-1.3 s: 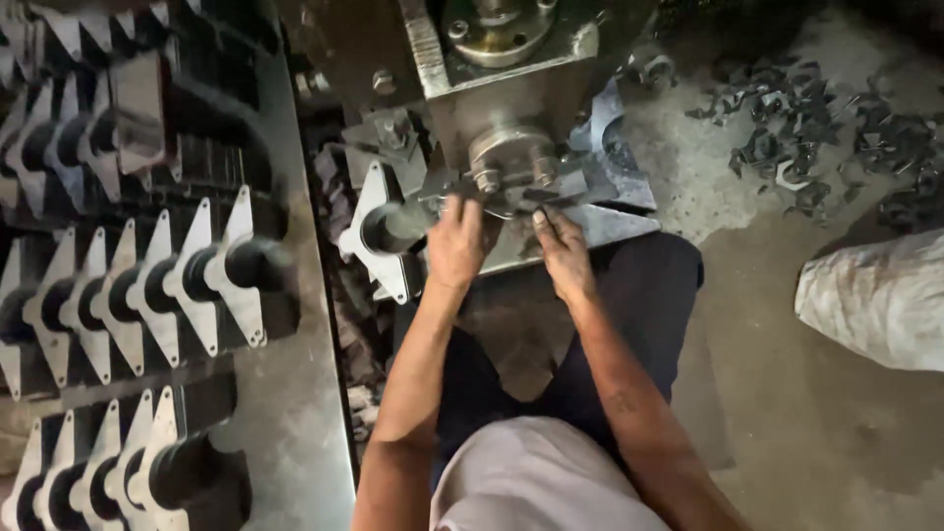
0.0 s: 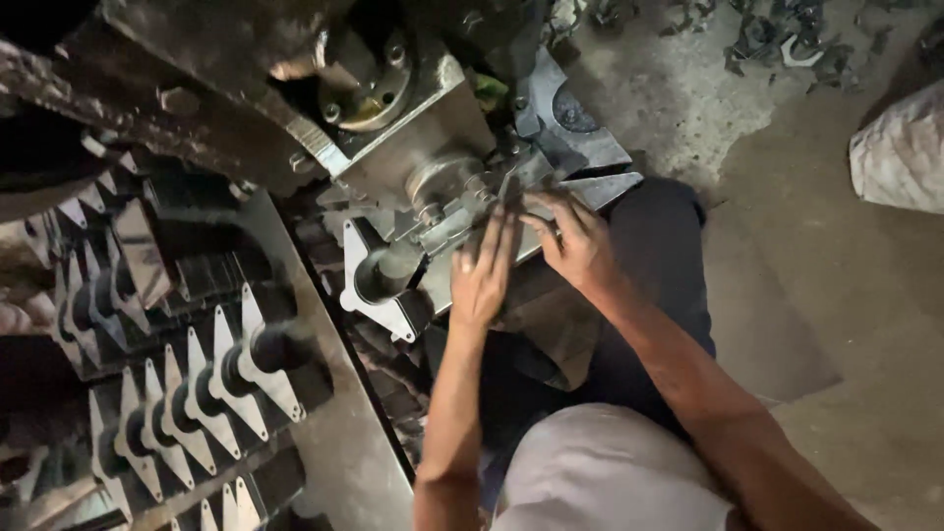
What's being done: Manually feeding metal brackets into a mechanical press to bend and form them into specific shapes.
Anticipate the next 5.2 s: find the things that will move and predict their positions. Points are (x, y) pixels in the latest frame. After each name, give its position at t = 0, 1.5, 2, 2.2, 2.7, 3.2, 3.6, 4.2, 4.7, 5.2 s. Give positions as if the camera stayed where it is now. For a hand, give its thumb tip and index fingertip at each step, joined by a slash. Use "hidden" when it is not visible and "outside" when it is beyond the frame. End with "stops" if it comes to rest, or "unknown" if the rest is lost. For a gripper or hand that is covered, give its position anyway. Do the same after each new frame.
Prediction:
flat metal bracket: (512, 199) (487, 204) (479, 226) (516, 174) hidden hidden hidden hidden hidden hidden
flat metal bracket: (356, 292) (356, 292) (356, 292) (369, 286) (395, 276) (419, 266) (429, 240) (430, 234) (480, 221) (504, 203)
left hand: (501, 245)/(499, 218) (453, 256)/(445, 254) (460, 273)/(441, 272) unknown
right hand: (524, 221)/(528, 191) (529, 206)/(523, 199) (519, 234)/(517, 217) (521, 207)/(517, 194) (568, 172)/(577, 212) (472, 322)/(451, 296) (479, 247)/(481, 267) (476, 240)/(482, 263) (508, 209)/(507, 225) (502, 252)/(489, 249)

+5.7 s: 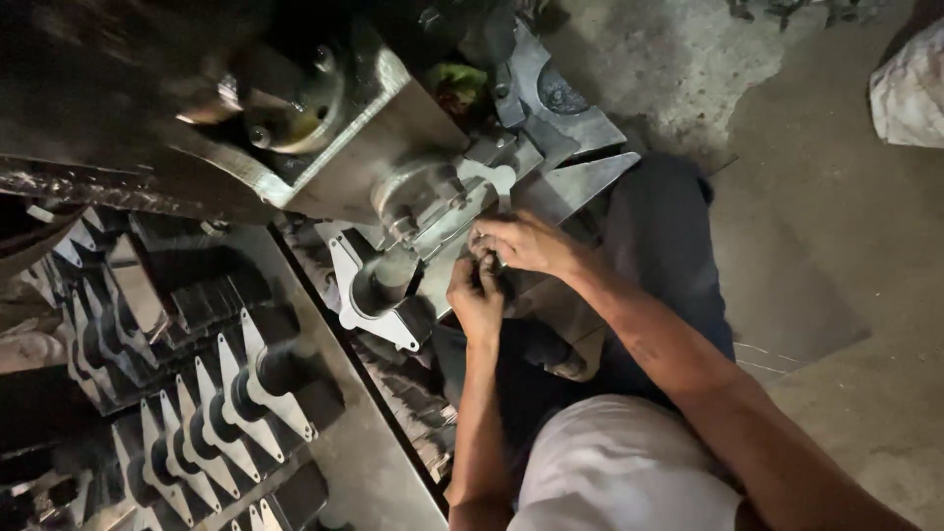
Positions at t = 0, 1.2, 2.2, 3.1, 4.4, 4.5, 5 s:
flat metal bracket: (497, 184) (453, 190) (538, 110) hidden hidden hidden hidden
flat metal bracket: (352, 310) (352, 310) (328, 337) (420, 244) (498, 189) (499, 184) (489, 180)
left hand: (482, 260)/(480, 261) (437, 251)/(428, 254) (324, 338)/(317, 349) (433, 274)/(442, 273) (482, 258)/(481, 250) (490, 264)/(490, 252) (489, 258)/(487, 246)
right hand: (483, 243)/(474, 233) (502, 194)/(490, 187) (567, 102)/(560, 130) (462, 242)/(473, 264) (493, 241)/(478, 238) (490, 243)/(480, 233) (487, 245)/(471, 225)

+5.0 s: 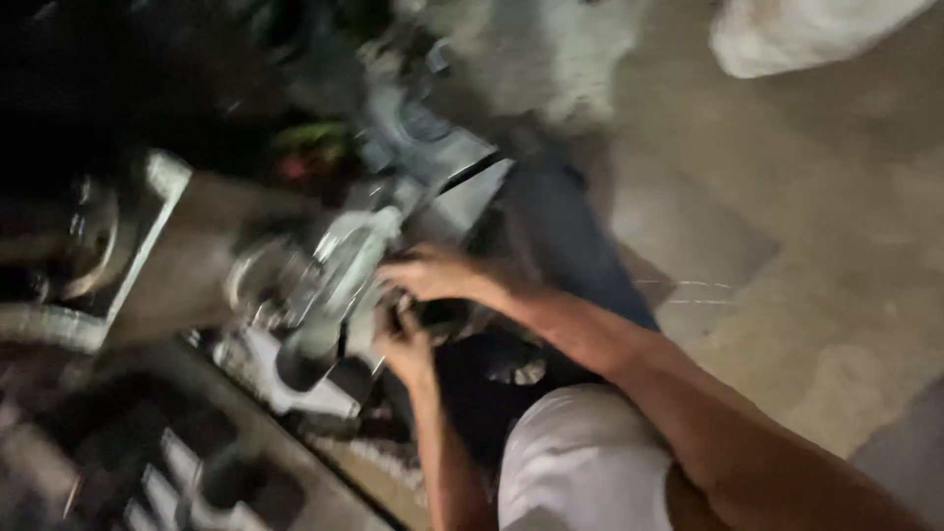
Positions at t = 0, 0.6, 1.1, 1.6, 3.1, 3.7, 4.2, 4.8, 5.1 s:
flat metal bracket: (379, 229) (361, 235) (345, 261) (356, 258) hidden hidden hidden hidden hidden
flat metal bracket: (280, 386) (280, 386) (280, 386) (280, 386) (329, 301) (358, 290) (362, 268) (381, 227) (382, 225)
left hand: (403, 301)/(399, 290) (356, 279)/(346, 253) (356, 313)/(348, 315) (354, 308)/(345, 316) (370, 320)/(386, 323) (352, 315)/(317, 305) (383, 289)/(385, 285) (401, 290)/(397, 286) (401, 290)/(397, 286)
right hand: (400, 288)/(377, 275) (392, 266)/(380, 230) (395, 244)/(382, 234) (393, 242)/(389, 240) (374, 290)/(388, 306) (376, 259)/(369, 286) (390, 295)/(383, 304) (397, 279)/(379, 277) (400, 276)/(383, 274)

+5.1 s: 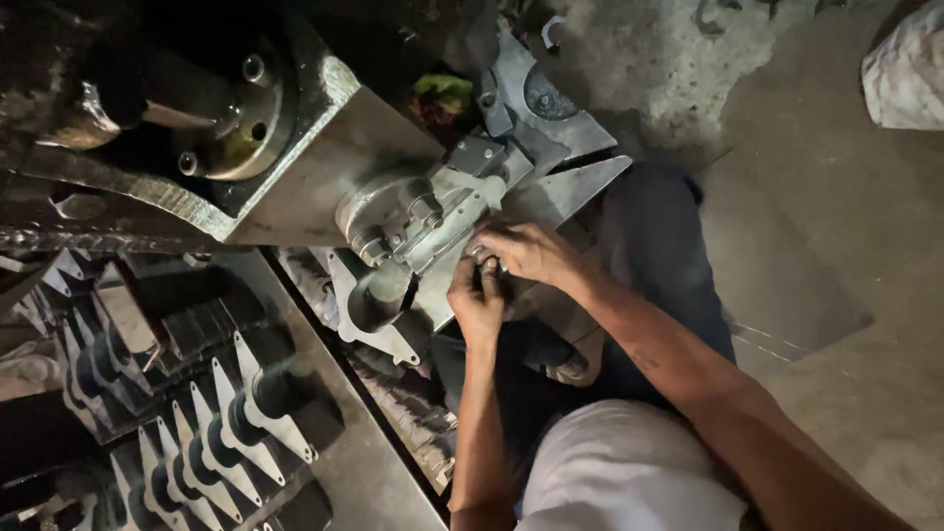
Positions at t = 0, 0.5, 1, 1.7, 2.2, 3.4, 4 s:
flat metal bracket: (487, 192) (478, 217) (443, 217) (432, 223) (472, 202) hidden hidden
flat metal bracket: (350, 324) (350, 324) (350, 324) (350, 324) (350, 324) (425, 240) (414, 246)
left hand: (487, 260)/(484, 255) (491, 270)/(486, 253) (460, 230)/(443, 215) (431, 264)/(428, 264) (432, 293)/(388, 272) (416, 257)/(441, 261) (459, 277)/(457, 271)
right hand: (494, 246)/(479, 240) (487, 234)/(473, 198) (482, 232)/(486, 198) (488, 207)/(475, 193) (489, 203)/(492, 175) (473, 244)/(478, 261) (457, 245)/(460, 260)

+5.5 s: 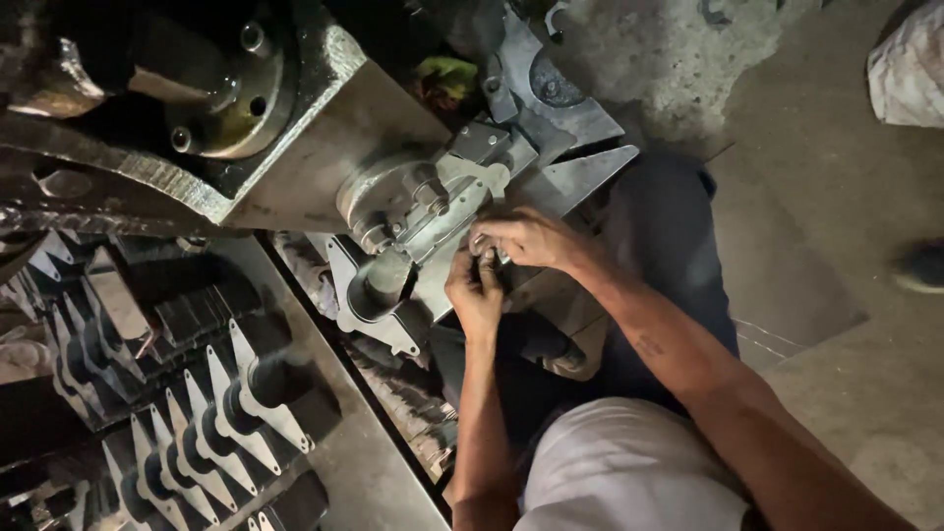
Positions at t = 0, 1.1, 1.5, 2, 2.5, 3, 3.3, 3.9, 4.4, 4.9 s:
flat metal bracket: (491, 181) (417, 208) (415, 215) (430, 214) (524, 119) hidden hidden hidden hidden hidden
flat metal bracket: (348, 314) (348, 314) (348, 314) (348, 314) (333, 333) (412, 243) (407, 249) (438, 226) (461, 210) (480, 174)
left hand: (485, 253)/(481, 245) (449, 254)/(424, 257) (430, 256)/(421, 264) (402, 291)/(380, 281) (308, 338)/(327, 343) (412, 261)/(431, 268) (430, 271)/(443, 274) (428, 242)/(399, 229) (464, 242)/(460, 236) (469, 250)/(466, 245)
right hand: (501, 237)/(470, 236) (489, 213)/(476, 195) (484, 202)/(467, 185) (473, 203)/(476, 181) (542, 129)/(559, 110) (464, 250)/(466, 265) (453, 248)/(465, 272) (479, 200)/(466, 225) (481, 261)/(473, 269) (486, 225)/(465, 228)

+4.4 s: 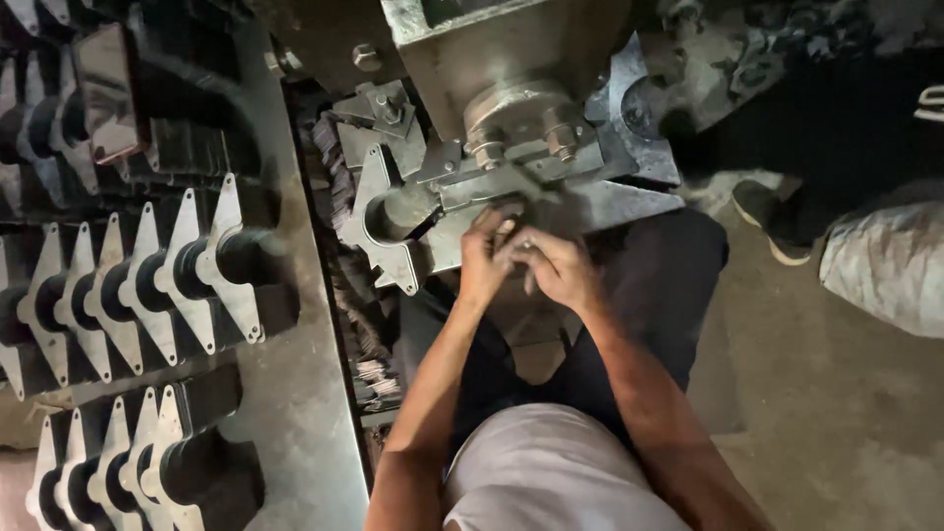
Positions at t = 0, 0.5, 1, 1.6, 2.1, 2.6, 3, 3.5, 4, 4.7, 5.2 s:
flat metal bracket: (528, 192) (575, 168) (535, 192) (535, 156) (516, 160) (535, 169) (516, 204) hidden hidden hidden hidden
flat metal bracket: (356, 229) (356, 229) (356, 229) (356, 229) (356, 229) (356, 229) (368, 243) (484, 255) (455, 196) (486, 223) (463, 204)
left hand: (508, 222)/(506, 215) (514, 232)/(515, 225) (522, 230)/(517, 226) (513, 204)/(502, 177) (477, 210)/(469, 212) (461, 218)/(445, 210) (346, 233)/(344, 238) (454, 238)/(446, 244) (461, 225)/(463, 237) (478, 253)/(453, 228) (453, 200)/(459, 199)
right hand: (523, 248)/(511, 251) (548, 217)/(528, 210) (524, 200)/(547, 157) (564, 196)/(575, 176) (568, 184)/(559, 166) (555, 183)/(570, 170) (559, 205)/(563, 195) (549, 238)/(547, 257) (499, 218)/(490, 236) (528, 217)/(498, 247) (549, 192)/(519, 187)

